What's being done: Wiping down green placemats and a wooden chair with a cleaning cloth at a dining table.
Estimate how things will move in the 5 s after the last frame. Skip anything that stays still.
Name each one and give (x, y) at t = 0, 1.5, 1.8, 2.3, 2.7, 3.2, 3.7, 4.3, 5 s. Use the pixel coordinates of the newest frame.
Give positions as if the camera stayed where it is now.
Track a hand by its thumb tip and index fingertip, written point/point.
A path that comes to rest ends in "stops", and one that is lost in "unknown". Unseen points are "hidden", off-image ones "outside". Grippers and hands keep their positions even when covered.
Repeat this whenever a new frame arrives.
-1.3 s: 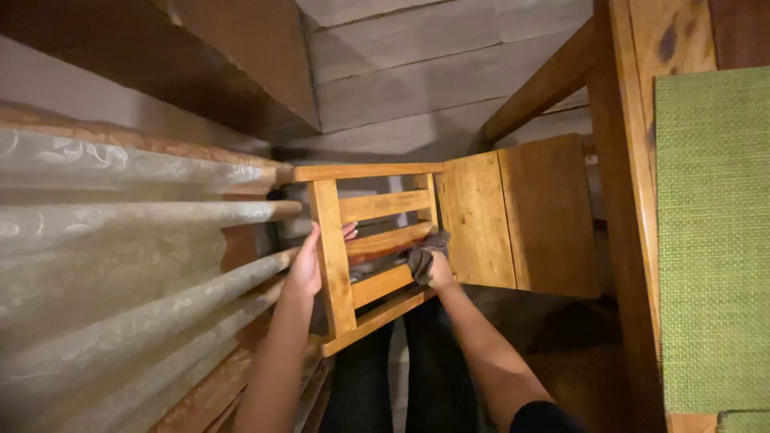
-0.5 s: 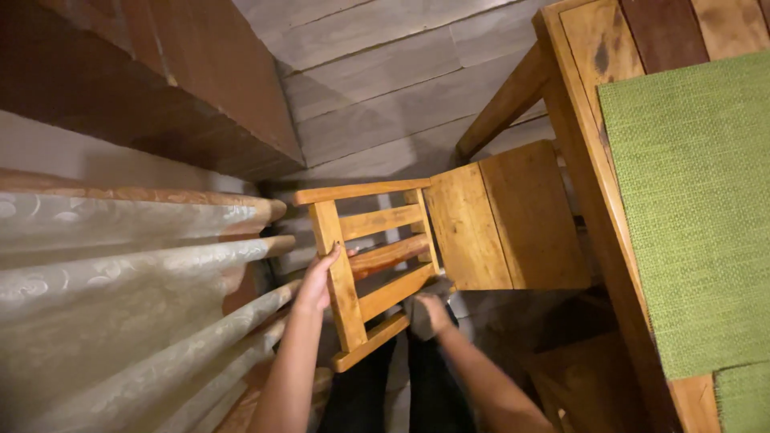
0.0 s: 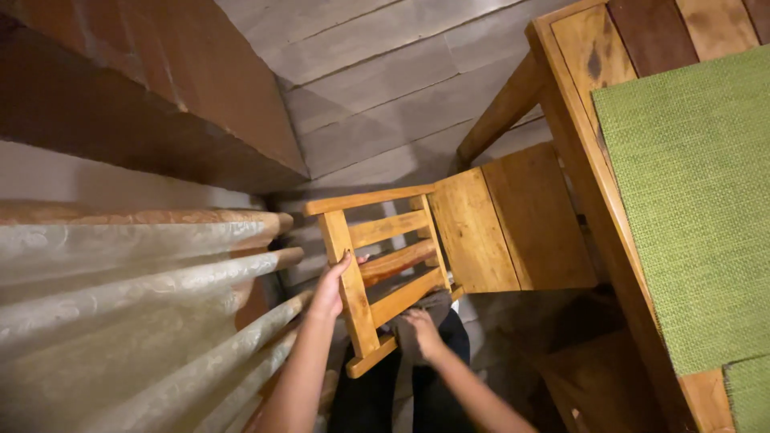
wooden slat-back chair: (452, 241) (452, 232) (459, 233) (459, 236) (428, 250) (369, 252) (380, 258) (358, 251) (358, 251)
dark gray cleaning cloth: (419, 325) (392, 200) (440, 201) (531, 200) (512, 215) (452, 214) (452, 223) (437, 209) (448, 221)
left hand: (347, 255)/(354, 253) (324, 258)/(353, 249) (352, 262)/(354, 244) (360, 278)/(350, 252) (342, 306)/(329, 267) (314, 315)/(286, 259) (350, 307)/(322, 252) (464, 245)/(422, 203) (441, 222)/(440, 213)
right hand: (409, 323)/(405, 316) (384, 191)/(389, 195) (435, 178)/(439, 184) (559, 192)/(577, 182) (552, 206)/(558, 210) (478, 200)/(484, 209) (472, 209)/(478, 215) (440, 203)/(446, 201) (448, 240)/(432, 202)

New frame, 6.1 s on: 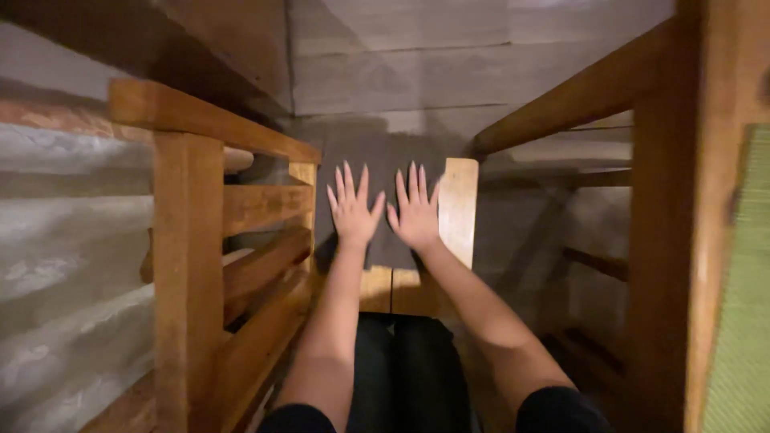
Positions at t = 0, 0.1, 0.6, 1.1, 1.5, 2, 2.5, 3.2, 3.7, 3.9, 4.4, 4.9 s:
dark gray cleaning cloth: (383, 202) (371, 196) (356, 253) (392, 285) (414, 229) (362, 211) (410, 206) (355, 242) (424, 275) (386, 286) (418, 283) (420, 216)
left hand: (382, 195)/(363, 166) (367, 187)/(349, 159) (350, 258)/(329, 236) (397, 296)/(382, 270) (421, 222)/(409, 191) (358, 212)/(343, 190) (407, 197)/(402, 171) (334, 259)/(313, 241) (423, 287)/(428, 263) (381, 301)/(375, 275) (409, 309)/(399, 280) (424, 223)/(419, 194)
right hand: (386, 209)/(397, 175) (371, 195)/(383, 161) (358, 270)/(363, 239) (403, 307)/(410, 277) (424, 231)/(441, 202) (363, 213)/(368, 187) (414, 203)/(425, 174) (337, 260)/(338, 231) (430, 280)/(454, 258) (383, 301)/(402, 274) (412, 310)/(423, 278) (428, 223)/(446, 191)

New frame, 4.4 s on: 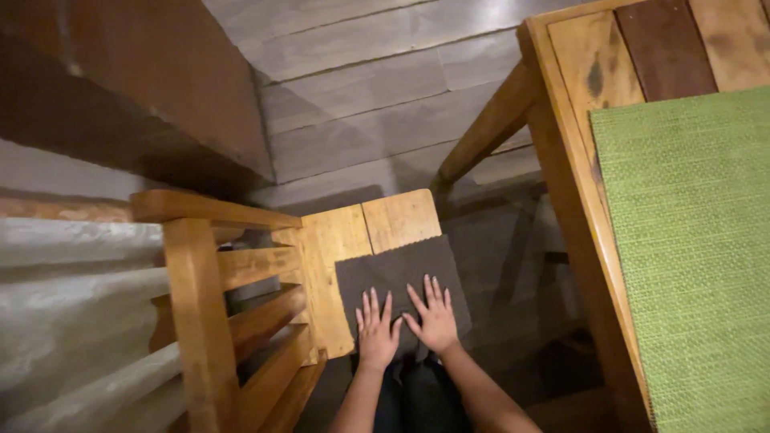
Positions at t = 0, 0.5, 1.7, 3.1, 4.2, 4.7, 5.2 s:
dark gray cleaning cloth: (403, 292) (394, 233) (358, 300) (417, 295) (375, 227) (370, 227) (420, 238)
left hand: (399, 318)/(386, 293) (398, 238)/(389, 214) (357, 324)/(340, 303) (420, 332)/(409, 300) (378, 210)/(353, 196) (353, 210)/(333, 206) (434, 263)/(437, 239)
right hand: (402, 318)/(406, 286) (401, 238)/(411, 208) (360, 322)/(351, 301) (421, 326)/(419, 299) (378, 203)/(384, 189) (361, 214)/(363, 194) (438, 260)/(437, 260)

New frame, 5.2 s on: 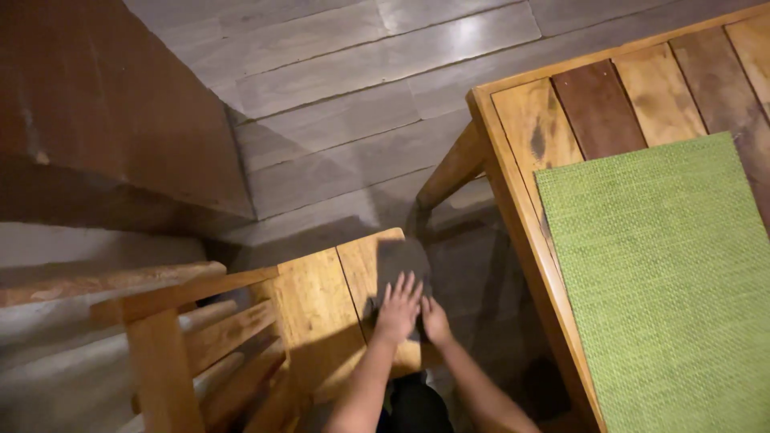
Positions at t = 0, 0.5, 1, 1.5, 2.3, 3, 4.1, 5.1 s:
dark gray cleaning cloth: (403, 279) (409, 350) (352, 401) outside outside (124, 295) outside outside
left hand: (418, 308)/(420, 282) (399, 406)/(401, 376) outside/(337, 424) outside outside (102, 322)/(135, 278) outside outside
right hand: (423, 299)/(423, 298) (419, 367)/(422, 354) (344, 411)/(345, 416) outside outside (101, 305)/(130, 281) outside outside

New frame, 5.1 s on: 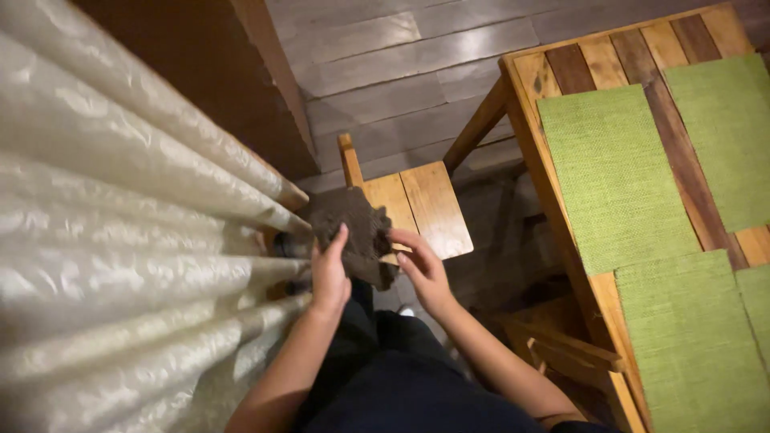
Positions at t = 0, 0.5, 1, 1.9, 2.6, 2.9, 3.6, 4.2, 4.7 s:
wooden slat-back chair: (391, 216) (378, 198) (397, 197) (451, 178) (535, 177) (538, 177) (538, 177) (538, 169) (547, 164)
dark gray cleaning cloth: (354, 231) (329, 166) (356, 139) (432, 116) (521, 129) (524, 134) (530, 137) (522, 131) (533, 124)
left hand: (341, 228)/(338, 215) (302, 107)/(322, 122) (367, 151)/(366, 137) (438, 129)/(441, 106) (522, 140)/(525, 119) (523, 144)/(528, 124) (526, 147)/(534, 129) (521, 141)/(524, 124) (528, 132)/(536, 119)
right hand: (399, 258)/(394, 237) (352, 238)/(373, 215) (371, 236)/(380, 203) (443, 209)/(456, 184) (532, 223)/(536, 194) (537, 219)/(540, 192) (538, 215)/(544, 193) (537, 211)/(539, 185) (535, 210)/(540, 184)

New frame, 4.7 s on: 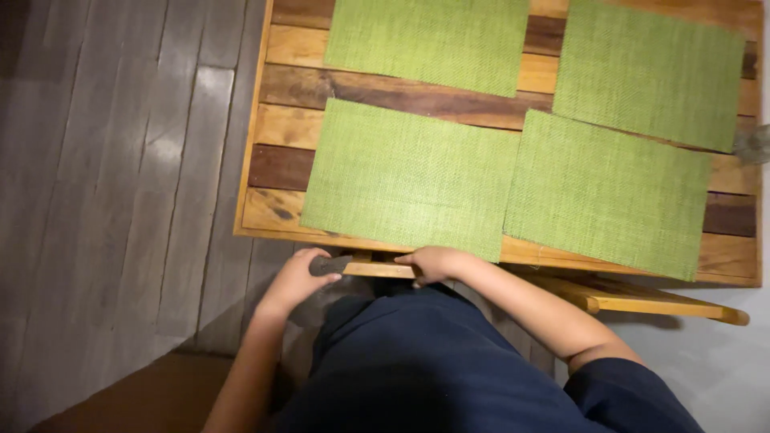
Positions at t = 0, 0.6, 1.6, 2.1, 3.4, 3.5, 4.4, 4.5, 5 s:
dark gray cleaning cloth: (330, 265) (381, 180) (378, 163) (370, 113) (369, 170) (372, 188) (371, 174) (353, 177) (351, 181)
green woven placemat: (411, 178) (411, 178) (411, 178) (411, 178) (411, 178) (411, 178) (417, 176) (409, 177) (375, 159)
left hand: (336, 277)/(325, 255) (377, 179)/(370, 158) (351, 150)/(342, 134) (330, 81)/(317, 70) (347, 197)/(353, 194) (348, 192)/(350, 193) (323, 184)/(319, 189) (315, 189)/(313, 182) (284, 186)/(286, 180)
right hand: (419, 289)/(393, 259) (393, 194)/(384, 168) (379, 162)/(378, 148) (408, 164)/(415, 151) (405, 197)/(405, 189) (400, 188)/(402, 182) (364, 181)/(370, 156) (351, 179)/(357, 154) (340, 196)/(352, 170)

